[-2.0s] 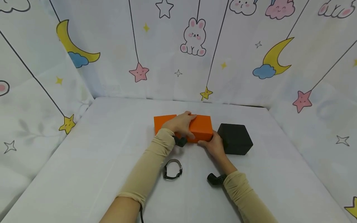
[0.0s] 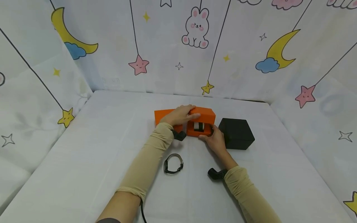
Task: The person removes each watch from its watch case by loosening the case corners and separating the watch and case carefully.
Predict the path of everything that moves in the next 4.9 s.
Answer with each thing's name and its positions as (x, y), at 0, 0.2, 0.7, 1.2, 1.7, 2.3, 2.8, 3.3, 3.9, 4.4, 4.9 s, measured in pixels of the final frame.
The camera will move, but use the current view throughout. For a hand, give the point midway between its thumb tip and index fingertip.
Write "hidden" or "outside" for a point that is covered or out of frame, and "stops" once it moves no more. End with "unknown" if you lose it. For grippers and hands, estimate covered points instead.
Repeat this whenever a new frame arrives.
orange hinged watch box: (200, 123) (200, 122) (200, 122) (200, 120) stops
left hand: (199, 111) (200, 109) (198, 104) (197, 102) (198, 99) (196, 98) (195, 97) (194, 100) (192, 99) (193, 102) (202, 124)

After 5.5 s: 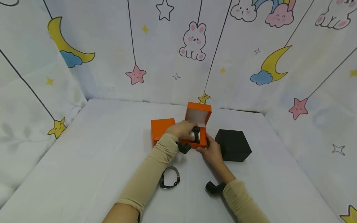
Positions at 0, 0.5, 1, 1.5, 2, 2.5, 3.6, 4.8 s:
black round-faced wristwatch: (196, 131) (196, 131) (197, 130) (197, 131) (198, 131) (199, 130) (200, 125) (212, 122)
white watch cushion: (194, 135) (194, 135) (194, 135) (194, 135) (195, 135) (196, 133) (197, 128) (209, 125)
left hand: (197, 133) (196, 135) (195, 134) (195, 133) (195, 136) (197, 134) (198, 128) (212, 126)
right hand: (202, 140) (202, 140) (202, 140) (202, 139) (203, 140) (203, 140) (206, 140) (219, 120)

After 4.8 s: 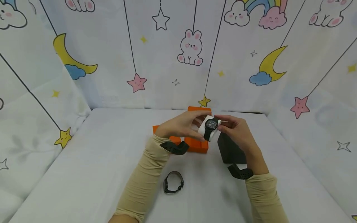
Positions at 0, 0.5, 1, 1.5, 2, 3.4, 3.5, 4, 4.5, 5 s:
black round-faced wristwatch: (211, 125) (210, 130) (216, 129) (217, 129) (217, 129) (216, 112) (215, 108) stops
white watch cushion: (209, 128) (208, 131) (213, 129) (213, 130) (213, 130) (211, 115) (210, 111) stops
left hand: (210, 128) (208, 129) (213, 129) (214, 130) (213, 129) (211, 115) (210, 111) (208, 106) stops
right hand: (217, 122) (217, 124) (221, 123) (222, 123) (222, 123) (223, 111) (223, 110) (215, 114) stops

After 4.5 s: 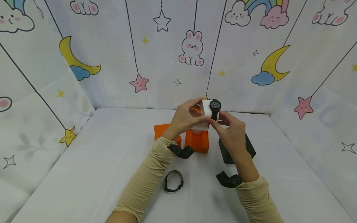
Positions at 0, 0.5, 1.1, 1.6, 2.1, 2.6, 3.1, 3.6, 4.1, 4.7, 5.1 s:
black round-faced wristwatch: (215, 106) (215, 105) (213, 108) (218, 120) (219, 122) (223, 126) (230, 130) (226, 131) (231, 128) (228, 129) (227, 129)
white watch cushion: (210, 110) (210, 110) (208, 111) (212, 123) (213, 123) (213, 121) (211, 123) (206, 124) (202, 122) (200, 131) (197, 137)
left hand: (208, 108) (207, 109) (206, 110) (211, 120) (212, 121) (212, 119) (210, 121) (206, 122) (202, 119) (200, 131) (198, 137)
right hand: (214, 116) (215, 115) (215, 118) (222, 113) (220, 118) (220, 116) (219, 117) (214, 120) (217, 121) (214, 126) (214, 126)

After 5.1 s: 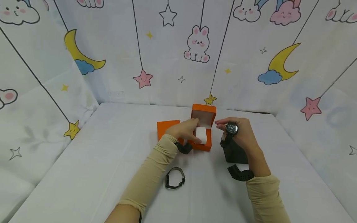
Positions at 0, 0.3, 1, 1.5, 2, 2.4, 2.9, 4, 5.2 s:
black round-faced wristwatch: (231, 129) (232, 129) (229, 130) (227, 131) stops

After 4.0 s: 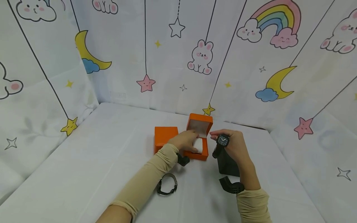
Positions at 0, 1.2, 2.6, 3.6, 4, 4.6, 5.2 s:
black round-faced wristwatch: (223, 141) (223, 141) (222, 141) (212, 146) (210, 147) stops
left hand: (200, 146) (199, 146) (206, 128) (196, 119) (195, 118) (194, 117) (194, 123)
right hand: (215, 137) (214, 136) (214, 136) (210, 143) (207, 144) stops

